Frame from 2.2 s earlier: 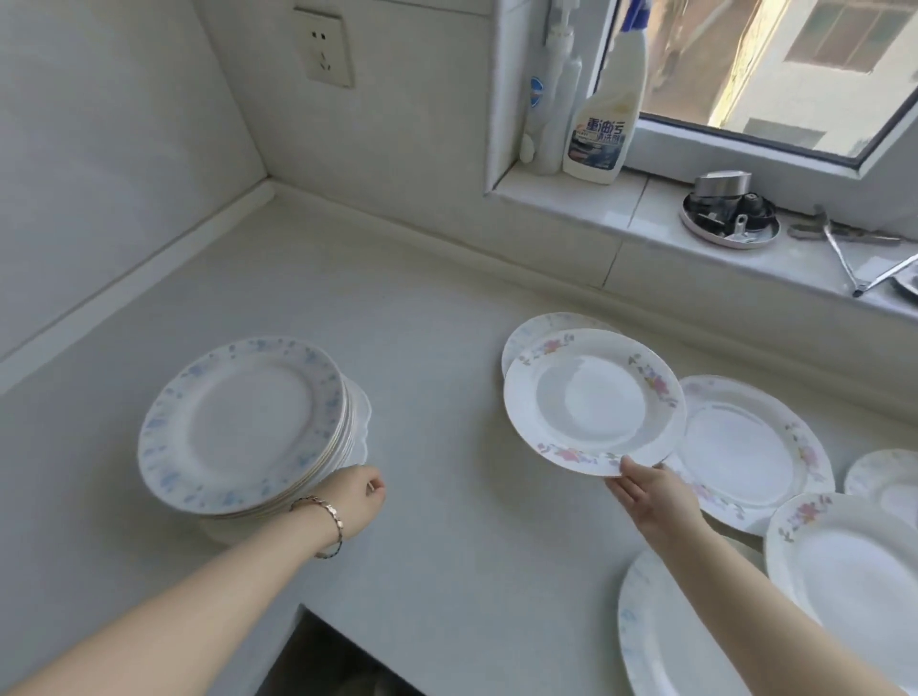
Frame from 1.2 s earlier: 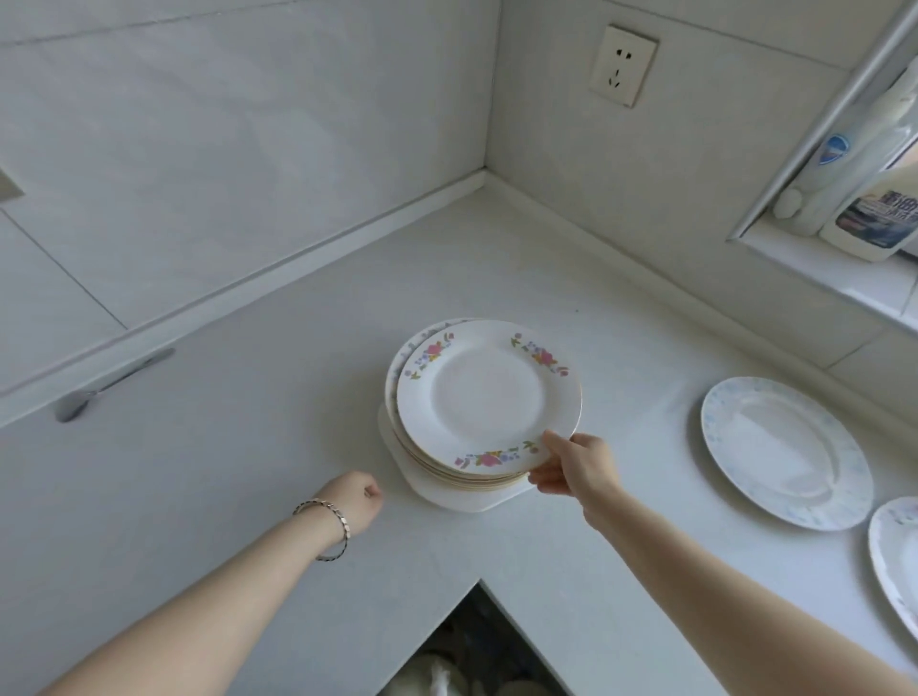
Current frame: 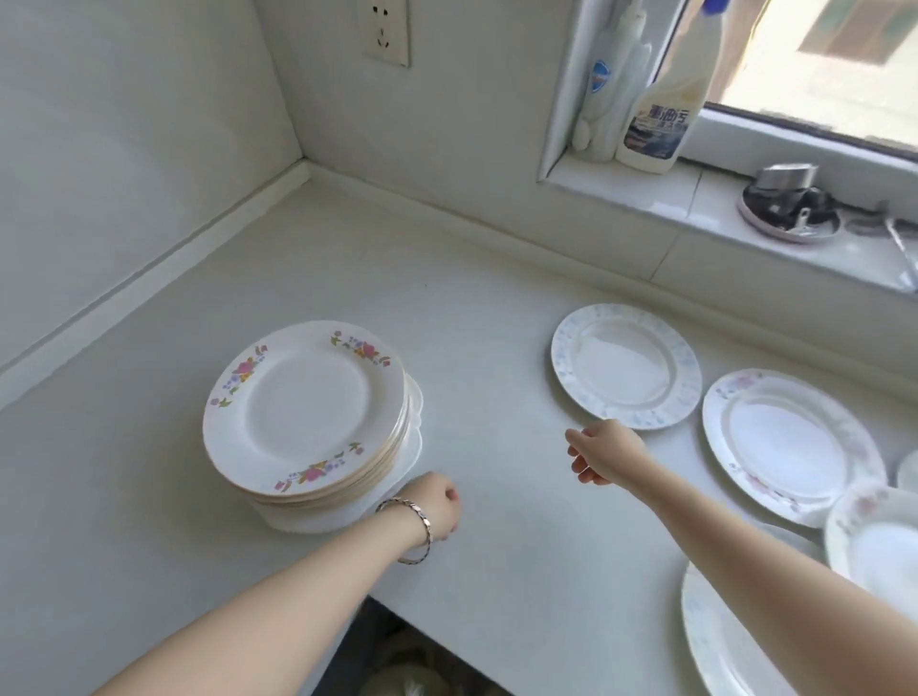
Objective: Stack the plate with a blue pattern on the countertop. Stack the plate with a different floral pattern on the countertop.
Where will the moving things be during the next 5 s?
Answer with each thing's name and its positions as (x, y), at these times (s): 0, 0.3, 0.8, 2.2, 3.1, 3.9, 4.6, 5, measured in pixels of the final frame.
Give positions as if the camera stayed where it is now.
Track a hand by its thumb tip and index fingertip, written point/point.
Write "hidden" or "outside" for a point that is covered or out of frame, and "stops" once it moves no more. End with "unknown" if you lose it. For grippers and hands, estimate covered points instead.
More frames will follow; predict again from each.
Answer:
white plate with blue pattern: (625, 366) (625, 366) (636, 360) (310, 406) (333, 411) (284, 385) stops
white plate with pink flowers: (886, 557) (886, 557) (886, 557) (886, 557) (886, 557) (886, 557) (905, 593) (852, 543)
left hand: (448, 499)/(457, 514) (565, 430)/(572, 433) (590, 391)/(597, 394) (234, 469)/(230, 468) (238, 416)/(199, 390) (677, 518)/(678, 532) (670, 559)/(679, 568) (598, 530)/(600, 541)
right hand: (574, 438)/(570, 459) (708, 437)/(698, 455) (731, 435)/(732, 462) (470, 454)/(470, 473) (487, 483)/(484, 496) (898, 633)/(890, 648) outside outside

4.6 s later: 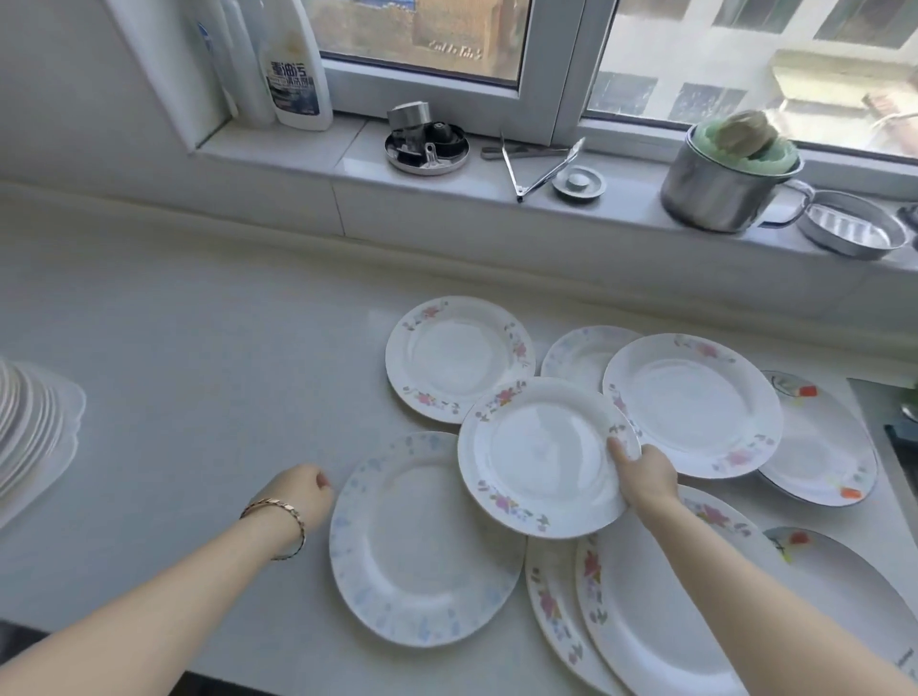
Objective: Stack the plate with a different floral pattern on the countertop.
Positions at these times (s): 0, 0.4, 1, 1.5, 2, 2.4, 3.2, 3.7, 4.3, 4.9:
white plate with pink flowers: (548, 456) (465, 428) outside outside outside outside outside outside outside hidden
white plate with blue pattern: (426, 537) (426, 537) (426, 537) (426, 537) (426, 537) (426, 537) (431, 536) (395, 510) outside outside
left hand: (314, 488)/(325, 494) (228, 481)/(240, 491) outside outside outside outside (344, 499)/(338, 505) (313, 479)/(310, 487) outside outside
right hand: (612, 437)/(617, 460) (531, 408)/(530, 417) (29, 377)/(23, 398) outside outside/(7, 396) outside/(22, 413) (509, 490)/(506, 498) (535, 477)/(525, 482) (253, 423)/(247, 433) (130, 420)/(122, 431)

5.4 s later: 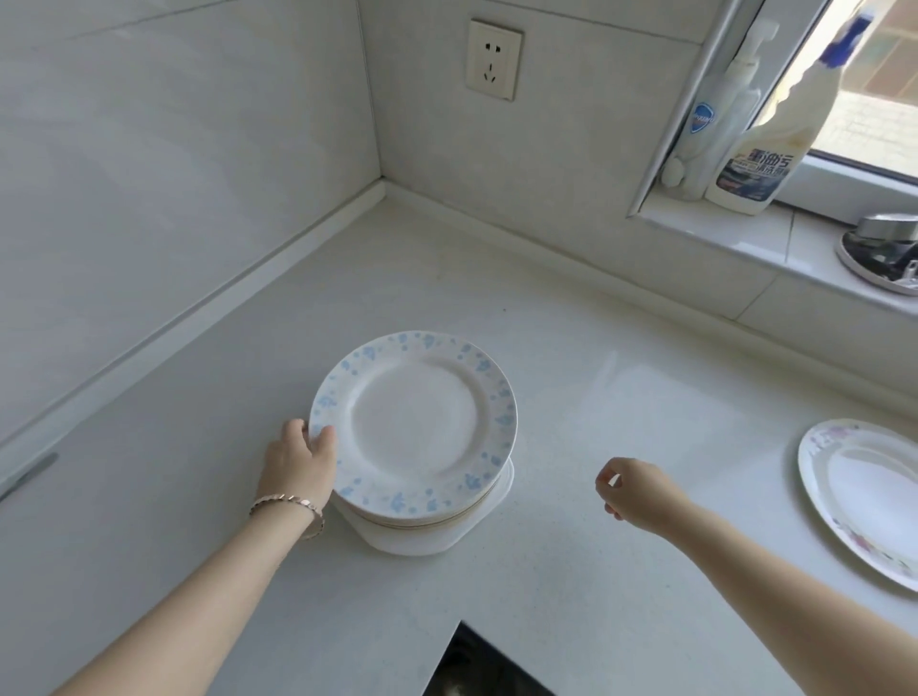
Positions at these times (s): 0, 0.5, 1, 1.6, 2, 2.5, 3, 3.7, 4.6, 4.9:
white plate with pink flowers: (872, 498) (872, 498) (872, 498) (866, 502) (857, 490) (623, 404) (412, 412) (416, 417) (388, 406) (388, 406)
left hand: (325, 427)/(321, 437) (359, 420)/(314, 401) (740, 529)/(763, 546) (864, 531)/(887, 533) (841, 506)/(864, 518) (578, 440)/(591, 449) (340, 453)/(338, 462) (331, 436)/(307, 458) (591, 473)/(595, 486) (729, 546)/(747, 565)
right hand: (603, 480)/(598, 489) (597, 496)/(592, 506) (813, 588)/(805, 593) outside outside (767, 541)/(755, 548) (573, 490)/(569, 499) (557, 489)/(554, 499) (656, 522)/(648, 530) (870, 633)/(852, 636)

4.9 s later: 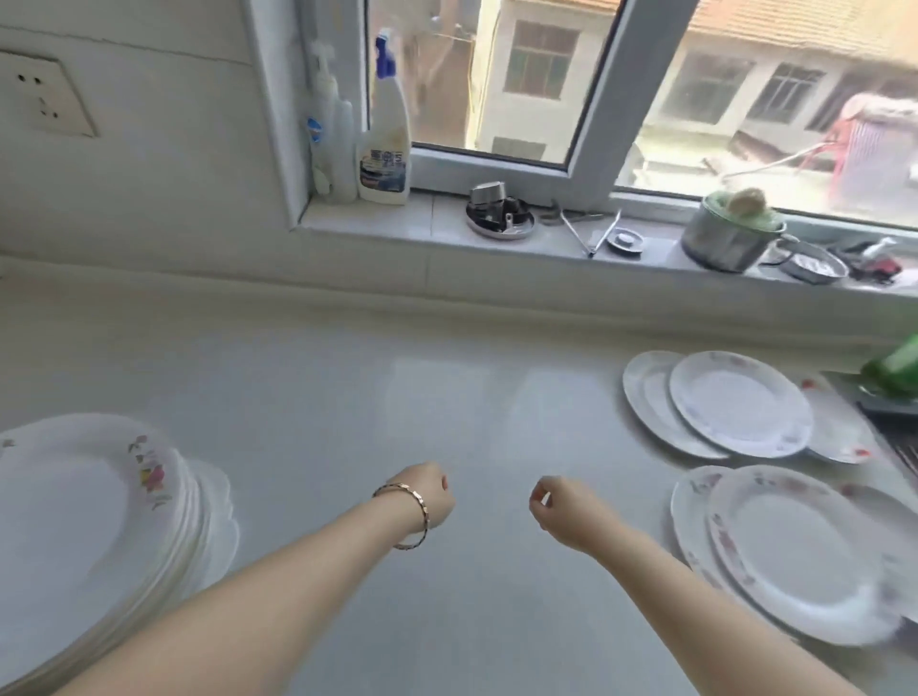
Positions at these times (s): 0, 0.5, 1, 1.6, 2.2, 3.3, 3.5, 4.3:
white plate with pink flowers: (740, 403) (740, 403) (737, 404) (620, 376) (141, 502) outside stops
left hand: (432, 491)/(438, 501) (622, 460)/(635, 469) (611, 446)/(627, 452) (450, 471)/(467, 476) outside outside outside (653, 501)/(662, 511)
right hand: (536, 500)/(530, 508) (776, 464)/(761, 467) (775, 436)/(770, 437) (663, 402)/(667, 396) (255, 484)/(253, 477) (154, 503)/(180, 482) (277, 506)/(284, 510) (801, 511)/(788, 518)

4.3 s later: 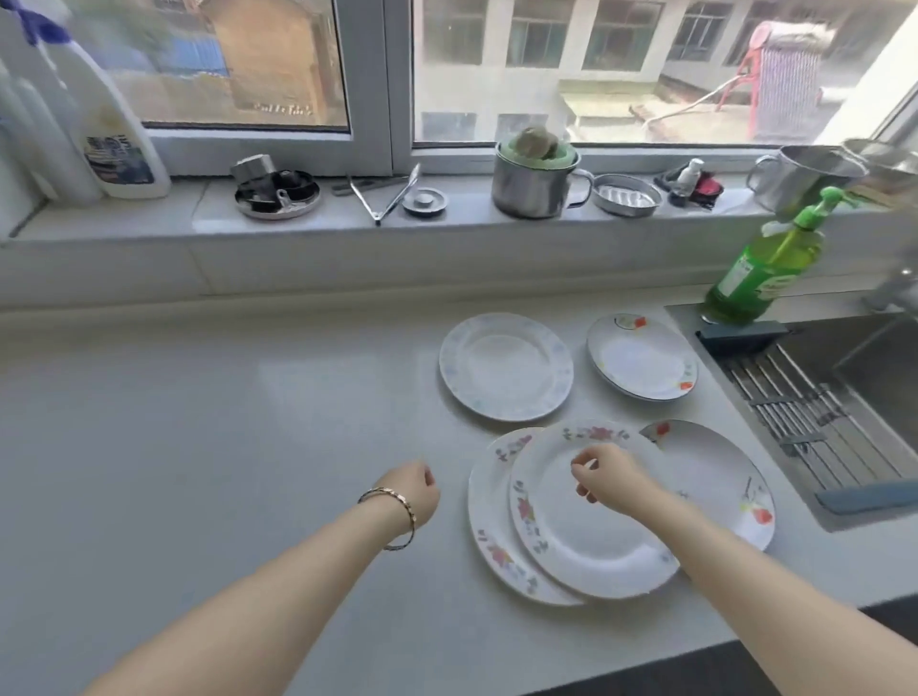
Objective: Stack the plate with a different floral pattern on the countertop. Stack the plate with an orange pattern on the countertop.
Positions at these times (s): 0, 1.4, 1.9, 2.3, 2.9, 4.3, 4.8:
white plate with pink flowers: (595, 509) (360, 399) outside outside outside outside outside
left hand: (423, 484)/(431, 494) (254, 424)/(272, 433) outside outside outside (187, 463)/(183, 477) (377, 406)/(385, 414)
right hand: (575, 465)/(569, 474) (505, 418)/(495, 427) (104, 479)/(112, 489) outside outside (312, 447)/(312, 454) (547, 393)/(551, 402)

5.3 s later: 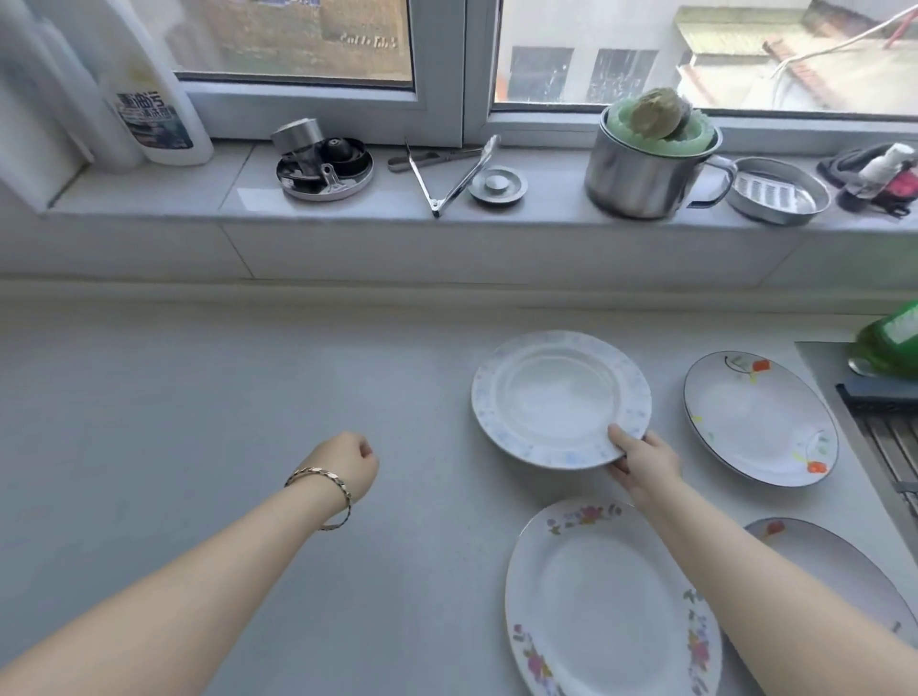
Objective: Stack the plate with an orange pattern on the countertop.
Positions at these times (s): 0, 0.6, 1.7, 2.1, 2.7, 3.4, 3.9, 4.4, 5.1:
white plate with blue pattern: (561, 399) (134, 422) outside outside outside hidden hidden hidden hidden
white plate with pink flowers: (611, 617) (611, 617) (611, 617) (611, 617) (611, 617) (610, 625) (587, 591) (240, 484) outside
left hand: (360, 452)/(366, 464) outside outside outside (53, 563)/(52, 585) (527, 551)/(517, 552) (495, 507)/(495, 531) (136, 437)/(124, 478) outside
right hand: (606, 434)/(608, 424) (169, 444)/(157, 436) outside outside (270, 586)/(293, 592) (708, 589)/(693, 594) (712, 540)/(691, 530) (458, 497)/(450, 491) outside/(16, 512)

